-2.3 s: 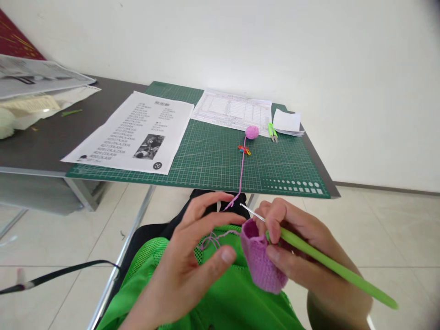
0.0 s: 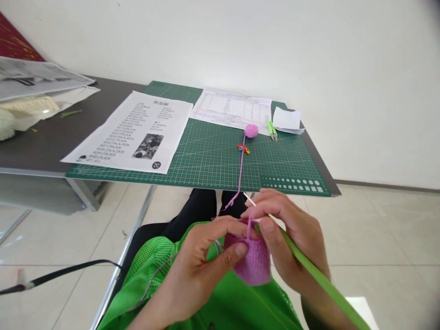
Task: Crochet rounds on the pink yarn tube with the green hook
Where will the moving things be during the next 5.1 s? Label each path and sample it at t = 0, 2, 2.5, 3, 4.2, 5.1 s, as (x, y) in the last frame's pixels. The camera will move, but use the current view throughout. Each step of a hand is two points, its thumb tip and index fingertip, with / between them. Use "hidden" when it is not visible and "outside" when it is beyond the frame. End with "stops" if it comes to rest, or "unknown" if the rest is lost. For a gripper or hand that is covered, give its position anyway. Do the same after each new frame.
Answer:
pink crocheted tube: (251, 258) hidden hidden (360, 270) (264, 292) (268, 278)
green crochet hook: (309, 266) hidden hidden (401, 247) (291, 260) (299, 253)
pink yarn strand: (218, 245) (241, 227) (234, 224) (237, 220) (238, 228) (230, 241)
left hand: (250, 243)/(261, 251) (179, 219)/(188, 210) (165, 210)/(178, 197) (211, 231)/(220, 232) (212, 209)/(214, 198) (231, 253)/(234, 237)

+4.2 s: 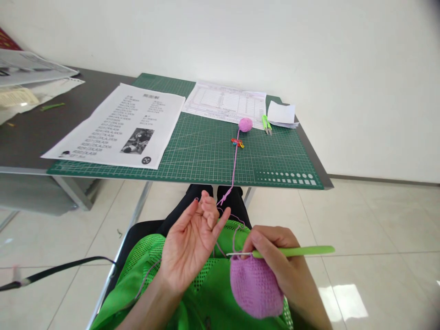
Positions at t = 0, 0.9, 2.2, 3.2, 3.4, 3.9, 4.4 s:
pink crocheted tube: (255, 285) (260, 271) (257, 242) (274, 278) (272, 276) (275, 277) (273, 280)
green crochet hook: (282, 252) (290, 245) (303, 271) (314, 281) (313, 277) (314, 276) (303, 275)
pink yarn strand: (230, 223) (222, 236) (233, 205) (249, 215) (246, 212) stops
left hand: (205, 204)/(205, 194) (224, 248)/(227, 232) (260, 234)/(244, 190) (289, 271)/(270, 207) (276, 265)/(269, 208) (273, 268)/(268, 211) (276, 272)/(270, 206)
right hand: (248, 232)/(243, 264) (256, 225)/(252, 256) (263, 230)/(254, 233) (277, 262)/(266, 267) (271, 266)/(264, 262) (291, 229)/(283, 275) (283, 244)/(265, 264)

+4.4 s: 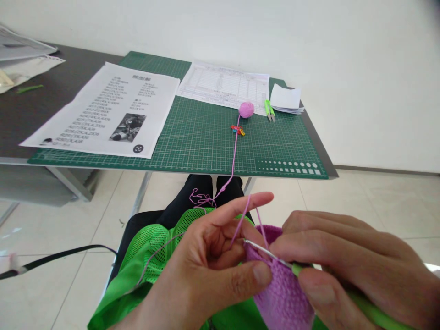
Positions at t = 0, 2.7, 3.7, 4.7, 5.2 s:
pink crocheted tube: (280, 284) (259, 261) (281, 275) (262, 258) (278, 282)
green crochet hook: hidden (298, 275) (313, 279) (296, 272) (311, 281)
pink yarn strand: (246, 204) (229, 203) (248, 214) (236, 208) (248, 219)
left hand: (281, 270)/(274, 197) (265, 242)/(250, 191) (284, 264)/(273, 204) (267, 249)/(258, 197) (280, 276)/(277, 213)

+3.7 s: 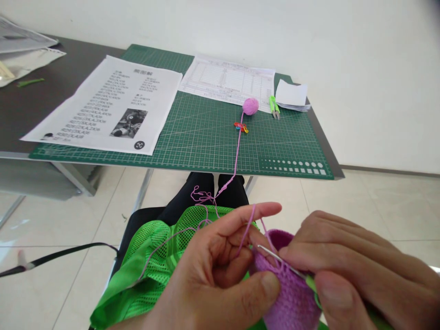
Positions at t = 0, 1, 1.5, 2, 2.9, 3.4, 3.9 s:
pink crocheted tube: (287, 282) (266, 263) (283, 289) (287, 281) (286, 286) (289, 291) (292, 297)
green crochet hook: (323, 290) (303, 280) (319, 290) (334, 299) (325, 298) (319, 296) (349, 319)
pink yarn strand: (252, 215) (239, 209) (251, 220) (258, 221) (243, 206) (246, 210) (249, 214)
left hand: (289, 270)/(278, 206) (271, 254)/(262, 198) (286, 283)/(282, 215) (296, 279)/(289, 215) (290, 286)/(267, 183) (291, 288)/(271, 192) (301, 297)/(278, 195)
right hand: (313, 267)/(291, 273) (305, 308)/(269, 263) unknown

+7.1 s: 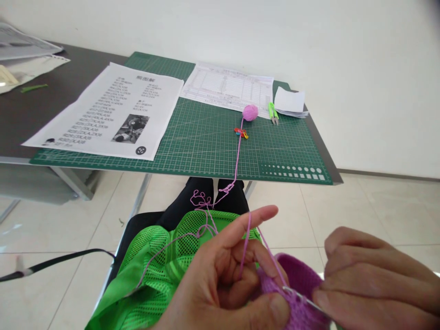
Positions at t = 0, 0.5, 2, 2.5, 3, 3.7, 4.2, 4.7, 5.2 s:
pink crocheted tube: (294, 293) (281, 287) (290, 294) (274, 263) (277, 245) (274, 281) (277, 292) (278, 303) (274, 300)
green crochet hook: hidden (329, 300) hidden (322, 284) (335, 275) (356, 286) (333, 299) (322, 298) (324, 302)
pink yarn strand: (249, 222) (235, 214) (249, 224) (239, 216) (238, 231) (222, 208) (218, 205) (215, 210) (211, 211)
left hand: (296, 299)/(277, 208) (285, 268)/(256, 193) (296, 292)/(275, 213) (286, 269)/(262, 200) (251, 244)/(262, 222) (279, 266)/(232, 181) (274, 257)/(233, 181) (272, 259)/(228, 184) (267, 255)/(227, 184)

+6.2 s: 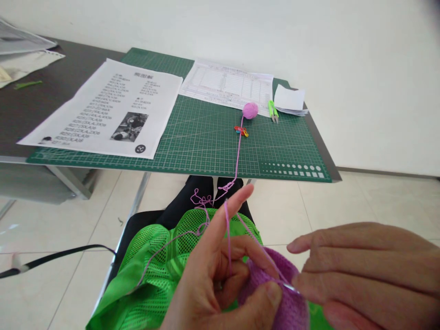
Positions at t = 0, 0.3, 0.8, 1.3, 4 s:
pink crocheted tube: (278, 289) (260, 255) (262, 266) (276, 294) (278, 284)
green crochet hook: (302, 295) (301, 293) (298, 287) (344, 323) (314, 287)
pink yarn strand: (227, 211) (223, 214) (217, 205) (228, 211) (234, 213)
left hand: (278, 285)/(246, 188) (269, 259)/(235, 185) (268, 256)/(236, 184) (281, 276)/(243, 192) (294, 290)/(260, 195)
right hand: (313, 304)/(297, 298) (273, 264)/(278, 278) (296, 303)/(276, 278) (364, 321)/(329, 324) (306, 279)/(284, 276)

